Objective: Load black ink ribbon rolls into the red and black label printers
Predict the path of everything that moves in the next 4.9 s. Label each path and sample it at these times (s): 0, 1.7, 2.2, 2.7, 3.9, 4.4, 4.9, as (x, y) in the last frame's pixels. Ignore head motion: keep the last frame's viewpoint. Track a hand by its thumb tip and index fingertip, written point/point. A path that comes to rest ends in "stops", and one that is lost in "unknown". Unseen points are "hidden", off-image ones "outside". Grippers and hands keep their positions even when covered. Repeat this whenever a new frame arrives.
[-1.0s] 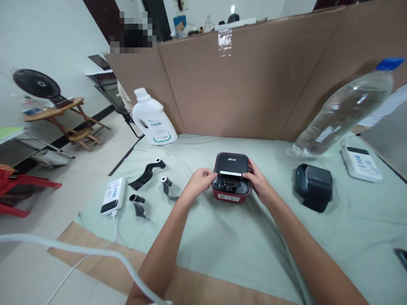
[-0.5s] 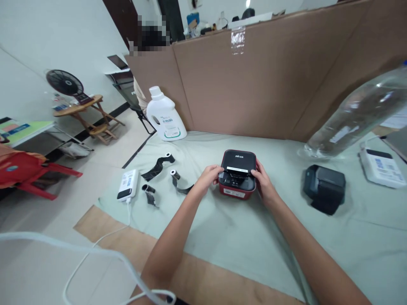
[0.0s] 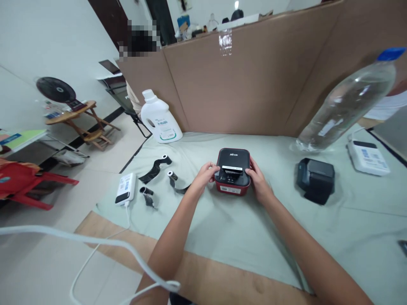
red and black label printer: (233, 171) hidden (237, 169) (237, 169) (238, 169) (171, 147) (163, 152)
black ink ribbon roll: (164, 160) (154, 158) (163, 174) (160, 179) (154, 177) stops
left hand: (222, 167)/(214, 170) (152, 157)/(154, 149) (158, 173)/(161, 164) (157, 178)/(158, 171) (220, 164)/(222, 162) (156, 145)/(163, 146) (144, 148)/(150, 147)

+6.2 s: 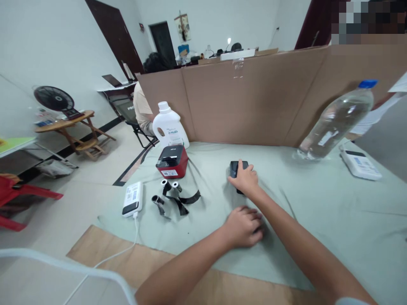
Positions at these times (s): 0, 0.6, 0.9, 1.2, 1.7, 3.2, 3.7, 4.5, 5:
black ink ribbon roll: (176, 187) (176, 187) (176, 187) (176, 187) (176, 187) (176, 187) (179, 184) (239, 168) (239, 168)
black ink ribbon roll: hidden hidden hidden hidden (238, 168) (188, 173) stops
left hand: (262, 232)/(262, 225) (225, 177)/(230, 170) (223, 179)/(229, 171) (225, 177)/(229, 171) (232, 175)/(231, 170) unknown
right hand: (230, 176)/(241, 160) (250, 174)/(246, 169) (251, 174)/(246, 169) (251, 174)/(245, 170) (249, 165)/(245, 158) (186, 174)/(188, 169) (178, 185)/(177, 181) (244, 164)/(241, 161) (246, 167)/(243, 164)

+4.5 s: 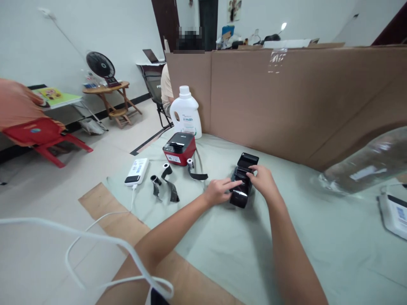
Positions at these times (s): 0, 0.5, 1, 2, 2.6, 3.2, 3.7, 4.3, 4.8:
red and black label printer: (179, 148) (179, 148) (179, 148) (179, 148) (179, 148) (179, 148) (178, 147) (227, 164) (249, 186)
small black label printer: (242, 182) (242, 181) (243, 179) (242, 183) (303, 200) (346, 226) stops
left hand: (232, 190)/(240, 181) (231, 189)/(241, 185) (229, 190)/(241, 185) (228, 186)/(232, 185) (229, 194)/(224, 199) (178, 142)/(178, 143) (169, 143)/(173, 142) (210, 160)/(213, 151) (235, 178)/(238, 171)
right hand: (249, 172)/(247, 168) (250, 175)/(249, 172) (253, 165)/(252, 161) (241, 174)/(251, 168) (286, 193)/(303, 183) (253, 175)/(260, 162) (172, 161)/(188, 147) (214, 183)/(240, 156) (239, 201)/(262, 180)

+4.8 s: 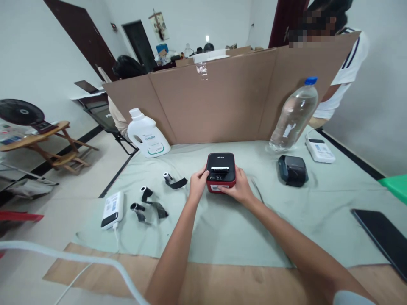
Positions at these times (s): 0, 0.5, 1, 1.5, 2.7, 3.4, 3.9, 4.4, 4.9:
red and black label printer: (221, 172) (221, 170) (223, 168) (223, 168) (222, 167) (222, 167) (221, 169) (221, 161) (221, 164)
black ink ribbon roll: (167, 178) (167, 178) (167, 178) (167, 178) (167, 178) (167, 175) (178, 176) (227, 161) (219, 165)
black ink ribbon roll: hidden hidden (222, 168) (222, 166) (157, 182) (156, 185) stops
left hand: (209, 171)/(210, 164) (209, 171)/(209, 163) (216, 160)/(220, 160) (220, 170)/(227, 166) (160, 184)/(155, 186) (168, 176)/(165, 174) (181, 176)/(179, 172) (228, 181)/(225, 168) (220, 197)/(224, 174)
right hand: (218, 187)/(228, 163) (218, 189)/(227, 165) (219, 187)/(229, 163) (220, 186)/(229, 162) (219, 186)/(226, 164) (219, 185)/(226, 165) (233, 172)/(232, 163) (228, 167)/(227, 160) (223, 167)/(221, 164)

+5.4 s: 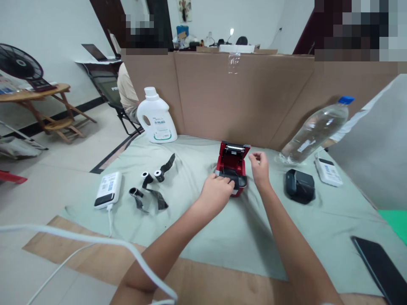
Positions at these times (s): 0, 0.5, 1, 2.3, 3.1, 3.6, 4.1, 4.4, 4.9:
red and black label printer: (232, 170) (233, 173) (230, 174) (231, 175) (158, 148) stops
small black label printer: (300, 186) (300, 186) (300, 186) (300, 186) (300, 186) (300, 186) (300, 186) (292, 182) (227, 183)
left hand: (228, 188)/(231, 188) (228, 168)/(230, 160) (221, 166)/(220, 159) (212, 175)/(212, 168) (142, 145)/(149, 147) (135, 145)/(135, 140) (207, 189)/(208, 179) (203, 182)/(205, 173) (202, 186)/(205, 179)
right hand: (248, 154)/(248, 155) (244, 173)/(247, 163) (244, 173)/(245, 164) (236, 190)/(242, 171) (153, 157)/(162, 139) (173, 158)/(177, 145) (303, 190)/(320, 178) (278, 181)/(298, 171) (213, 190)/(229, 171)

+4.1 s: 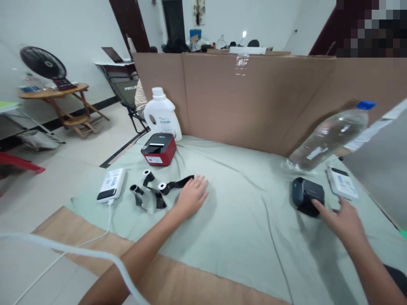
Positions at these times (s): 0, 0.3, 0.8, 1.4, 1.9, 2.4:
small black label printer: (308, 196) (300, 190) (228, 187) (228, 197) stops
left hand: (207, 192)/(209, 182) (203, 185)/(206, 175) (202, 188)/(206, 181) (211, 193)/(219, 186) (207, 197)/(217, 188) (212, 195)/(218, 187)
right hand: (311, 200)/(332, 188) (284, 188)/(306, 180) (213, 193)/(231, 175) (242, 195)/(237, 186) stops

